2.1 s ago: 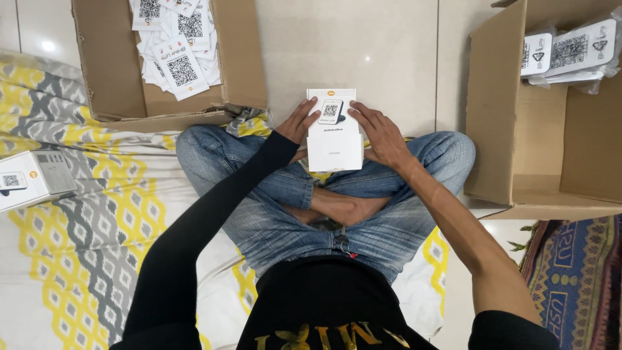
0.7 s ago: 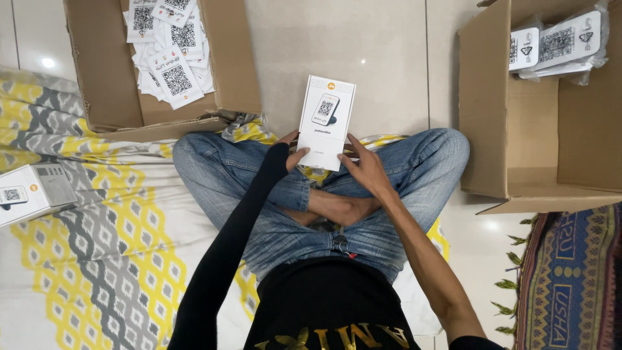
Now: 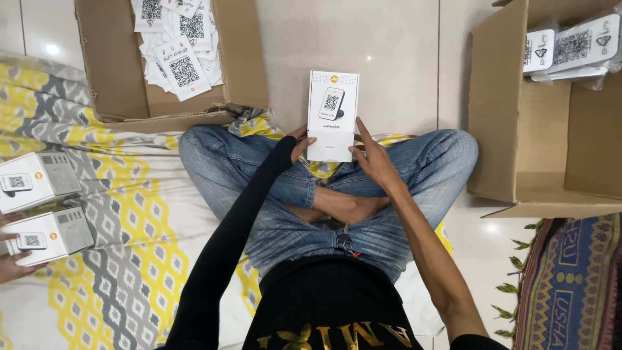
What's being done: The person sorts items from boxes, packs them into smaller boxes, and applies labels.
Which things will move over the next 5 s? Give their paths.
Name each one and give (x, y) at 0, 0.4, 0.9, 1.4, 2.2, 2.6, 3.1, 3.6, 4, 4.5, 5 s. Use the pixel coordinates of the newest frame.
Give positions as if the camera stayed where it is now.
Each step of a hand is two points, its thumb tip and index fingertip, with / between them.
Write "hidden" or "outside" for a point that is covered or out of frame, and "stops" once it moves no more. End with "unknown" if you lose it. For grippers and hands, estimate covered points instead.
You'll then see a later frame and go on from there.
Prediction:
white product box: (332, 114) (329, 117) (328, 115) (333, 99) hidden hidden hidden hidden hidden hidden hidden
white product box: (49, 236) (49, 236) (49, 236) (49, 236) (49, 236) (49, 236) (47, 221) (151, 222) (214, 189) (340, 122) (334, 110)
left hand: (314, 140)/(315, 122) (312, 144)/(314, 140) (314, 148)/(305, 124) (318, 134)/(320, 102) (327, 127)/(326, 98) (177, 144)/(165, 124) (29, 222)/outside (137, 232)/(144, 224) (206, 226)/(171, 193) (322, 133)/(313, 122) (334, 160)/(345, 119)
right hand: (350, 149)/(358, 118) (351, 151)/(351, 116) (351, 152)/(349, 116) (350, 134)/(348, 117) (331, 136)/(327, 108) (225, 133)/(214, 127) (139, 246)/(129, 243) (152, 228)/(152, 204) (227, 206)/(227, 166) (361, 135)/(361, 120) (364, 144)/(359, 135)

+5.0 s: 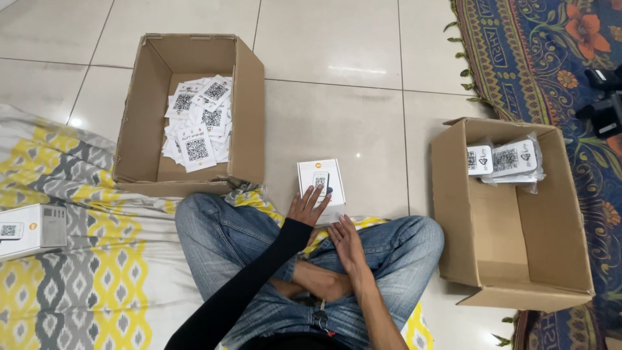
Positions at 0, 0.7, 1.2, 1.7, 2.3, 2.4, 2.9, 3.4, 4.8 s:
left hand: (318, 230)/(328, 195) (326, 200)/(322, 191) (319, 149)/(316, 130) (318, 209)/(323, 194) (319, 188)/(323, 181) (320, 193)/(328, 181) (321, 196)/(327, 184) (321, 207)/(327, 186) (489, 165)/(506, 135)
right hand: (346, 220)/(342, 214) (322, 236)/(325, 211) (325, 230)/(324, 212) (324, 233)/(322, 213) (326, 231)/(324, 209) (324, 227)/(323, 208) (325, 224)/(322, 209) (335, 209)/(334, 202) (477, 163)/(490, 155)

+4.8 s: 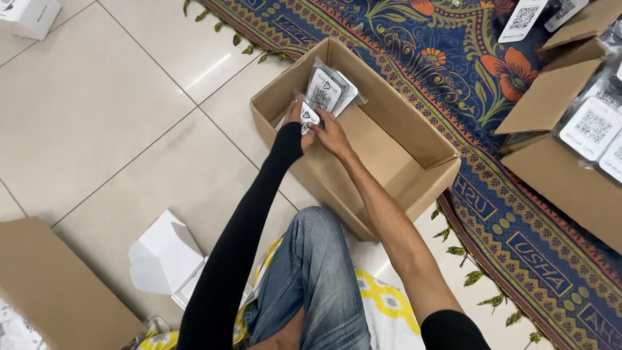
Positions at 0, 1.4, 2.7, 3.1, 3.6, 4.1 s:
white product box: (180, 272) (180, 272) (180, 272) (180, 272) (190, 271) (194, 268)
plastic-wrapped QR device: (307, 117) (317, 247) (230, 272) (230, 270) (227, 264) (228, 264)
left hand: (313, 129)/(301, 94) (295, 292)/(283, 248) (220, 332)/(188, 288) (208, 323)/(178, 297) (203, 317)/(177, 294) (213, 326)/(192, 305)
right hand: (310, 125)/(316, 107) (328, 266)/(329, 234) (231, 327)/(217, 275) (241, 302)/(212, 276) (229, 292)/(218, 285) (230, 309)/(208, 290)

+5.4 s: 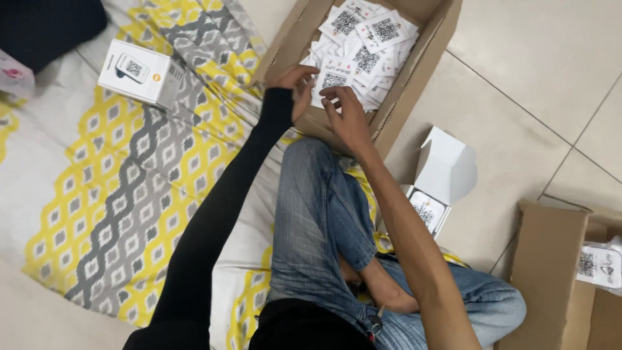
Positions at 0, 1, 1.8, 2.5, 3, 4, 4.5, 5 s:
white product box: (432, 194) (432, 194) (444, 201) (448, 236) (441, 216) (457, 189) (561, 54) hidden
QR code card: (333, 84) (420, 224) (441, 230) hidden hidden hidden hidden hidden
left hand: (312, 84)/(316, 70) (414, 218)/(410, 213) (453, 171)/(436, 143) (430, 247)/(451, 216) (400, 217)/(433, 204) (425, 206)/(451, 190) (420, 218)/(440, 193) (325, 191)/(332, 169)
right hand: (323, 103)/(322, 93) (447, 234)/(444, 230) (499, 199)/(504, 189) (446, 269)/(487, 240) (478, 263)/(486, 239) (447, 237)/(449, 241) (419, 232)/(435, 210) (390, 217)/(388, 201)

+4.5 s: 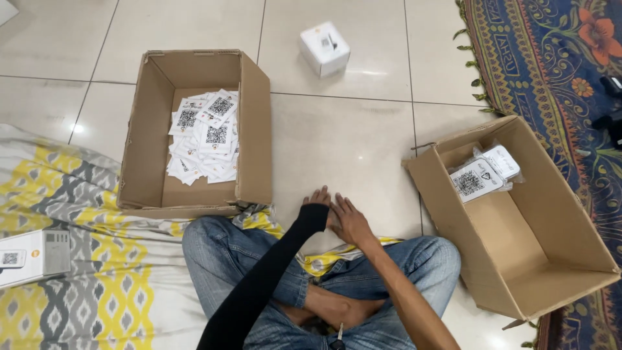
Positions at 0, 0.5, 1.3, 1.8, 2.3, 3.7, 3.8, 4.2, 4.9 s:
white product box: (33, 257) (33, 257) (123, 233) (136, 239) (171, 263) (329, 216) (332, 218) (331, 199) (331, 196)
left hand: (328, 216)/(329, 186) (206, 242)/(194, 222) (46, 256)/(52, 257) (130, 263)/(118, 257) (154, 309)/(154, 284) (314, 223)/(314, 216) (315, 225)/(298, 213) (318, 226)/(324, 216) (312, 163)/(319, 145)
right hand: (331, 228)/(331, 202) (257, 231)/(248, 219) (156, 297)/(152, 271) (145, 269)/(161, 234) (198, 323)/(188, 307) (347, 253)/(345, 248) (344, 253)/(344, 252) (331, 255)/(338, 228) (332, 246)/(330, 225)

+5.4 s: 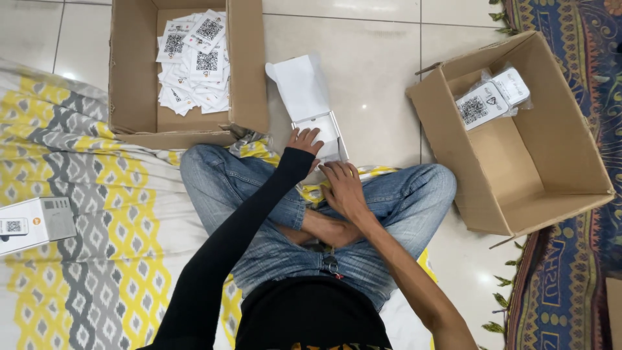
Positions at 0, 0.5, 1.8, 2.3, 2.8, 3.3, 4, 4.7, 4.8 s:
plastic-wrapped QR device: (480, 106) (480, 106) (480, 106) (480, 106) (480, 106) (474, 114) (349, 208) (315, 217) (318, 185)
left hand: (316, 162)/(321, 144) (323, 140)/(324, 132) (314, 160)/(319, 135) (309, 161)/(312, 120) (325, 153)/(331, 111) (440, 122)/(441, 109) (325, 198)/(329, 191) (305, 257)/(309, 208) (303, 219)/(308, 176)
right hand: (323, 189)/(321, 168) (323, 192)/(321, 169) (325, 155)/(326, 148) (327, 154)/(322, 120) (398, 119)/(406, 96) (463, 128)/(481, 125) (372, 230)/(391, 194) (335, 253)/(340, 200) (337, 220)/(342, 170)

